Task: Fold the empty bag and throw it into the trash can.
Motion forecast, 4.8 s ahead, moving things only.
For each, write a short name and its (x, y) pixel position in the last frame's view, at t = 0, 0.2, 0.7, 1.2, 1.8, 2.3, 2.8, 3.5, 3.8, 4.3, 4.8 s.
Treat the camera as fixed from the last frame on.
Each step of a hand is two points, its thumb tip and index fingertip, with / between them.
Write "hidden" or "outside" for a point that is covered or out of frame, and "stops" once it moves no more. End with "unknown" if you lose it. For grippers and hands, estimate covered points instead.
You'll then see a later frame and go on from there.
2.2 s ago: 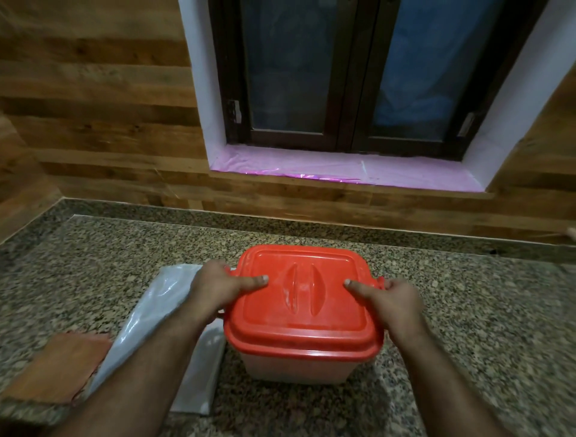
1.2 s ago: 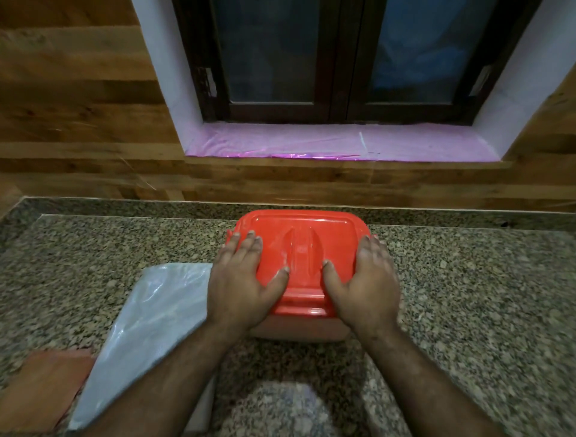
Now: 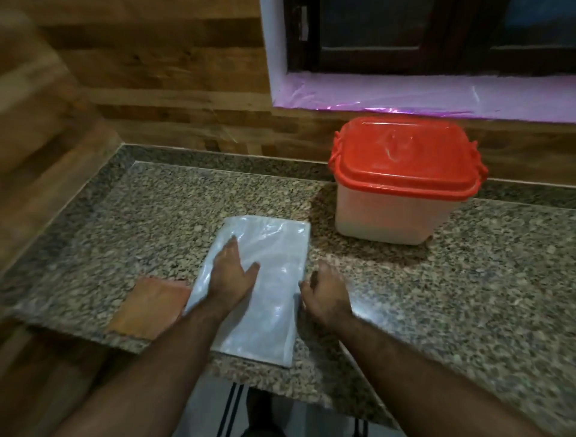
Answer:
empty white plastic bag: (259, 288) (250, 287) (250, 280) (246, 306) (255, 316) (236, 272) (227, 255) (162, 320) (74, 400) outside outside
left hand: (256, 264)/(231, 245) (214, 265)/(202, 260) (199, 271)/(204, 263) (193, 277)/(200, 277) (246, 287)/(247, 276) (221, 256)/(221, 251) (199, 253)/(205, 235) (93, 309)/(126, 300) (44, 415)/(56, 405) outside outside
right hand: (302, 282)/(316, 270) (283, 276)/(297, 278) (299, 284)/(297, 276) (297, 271)/(291, 273) (292, 286)/(290, 278) (276, 256)/(280, 256) (255, 255)/(248, 234) (193, 302)/(192, 295) (109, 374)/(119, 358) outside outside

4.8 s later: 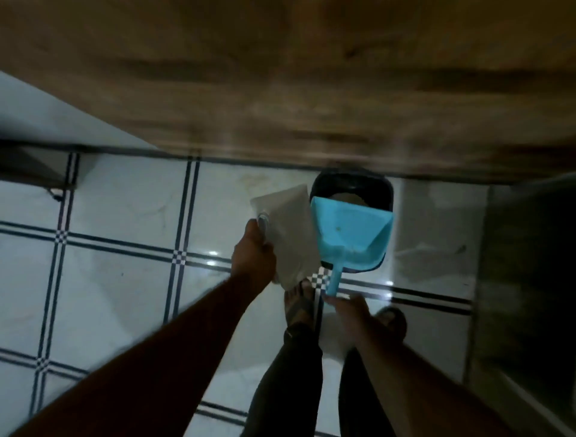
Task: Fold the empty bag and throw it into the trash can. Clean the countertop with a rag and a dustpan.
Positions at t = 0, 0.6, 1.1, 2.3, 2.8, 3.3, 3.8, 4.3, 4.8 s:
empty white plastic bag: (290, 234) (340, 199) (339, 219) stops
blue dustpan: (351, 234) (485, 252) (448, 247) outside hidden hidden hidden hidden hidden
left hand: (266, 246)/(269, 227) (321, 210)/(321, 195) (331, 215)/(326, 205) (398, 302)/(400, 262) unknown
right hand: (321, 295)/(340, 299) (451, 295)/(450, 304) (429, 286)/(432, 291) outside unknown

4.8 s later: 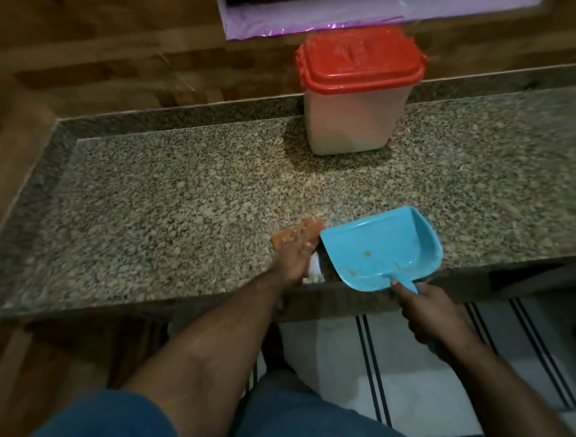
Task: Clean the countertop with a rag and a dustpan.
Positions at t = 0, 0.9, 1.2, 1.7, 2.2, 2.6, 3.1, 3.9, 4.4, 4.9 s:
orange rag: (299, 234) (173, 267) (164, 263) (110, 248) (344, 256) (196, 224) (371, 250) (421, 234) (440, 252) (356, 254)
blue dustpan: (383, 250) (284, 363) (285, 346) (319, 315) (337, 313) (347, 309) (382, 315) (408, 307) (424, 305) (397, 305)
left hand: (313, 241)/(312, 225) (165, 268)/(191, 261) (154, 260)/(176, 257) (125, 238)/(114, 240) (337, 260)/(352, 260) (206, 234)/(207, 218) (385, 247)/(388, 244) (413, 217)/(423, 210) (438, 262)/(439, 260) (359, 258)/(363, 257)
right hand: (393, 278)/(395, 296) (301, 401)/(308, 424) (293, 375)/(295, 393) (319, 344)/(321, 368) (322, 331)/(320, 356) (345, 333)/(346, 353) (362, 334)/(363, 353) (406, 329)/(407, 352) (422, 321)/(420, 343) (400, 322)/(399, 335)

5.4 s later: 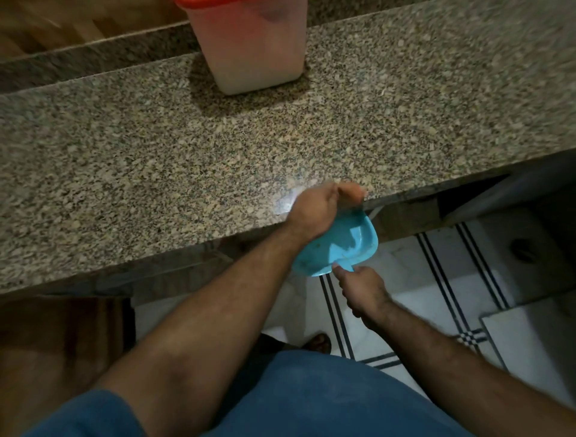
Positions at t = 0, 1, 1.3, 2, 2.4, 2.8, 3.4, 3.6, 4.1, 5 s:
orange rag: (348, 194) (292, 203) (311, 193) (148, 368) outside outside outside outside outside outside
blue dustpan: (338, 245) (319, 253) (327, 258) (210, 340) outside outside outside outside (160, 428) outside
left hand: (333, 192)/(337, 197) (278, 204)/(288, 195) (320, 200)/(335, 197) (136, 359)/(137, 341) outside outside outside outside outside outside
right hand: (335, 260)/(339, 279) (326, 269)/(329, 279) (326, 276)/(332, 288) (230, 352)/(244, 361) outside outside outside/(149, 436) outside/(173, 436) (190, 435)/(200, 420) outside

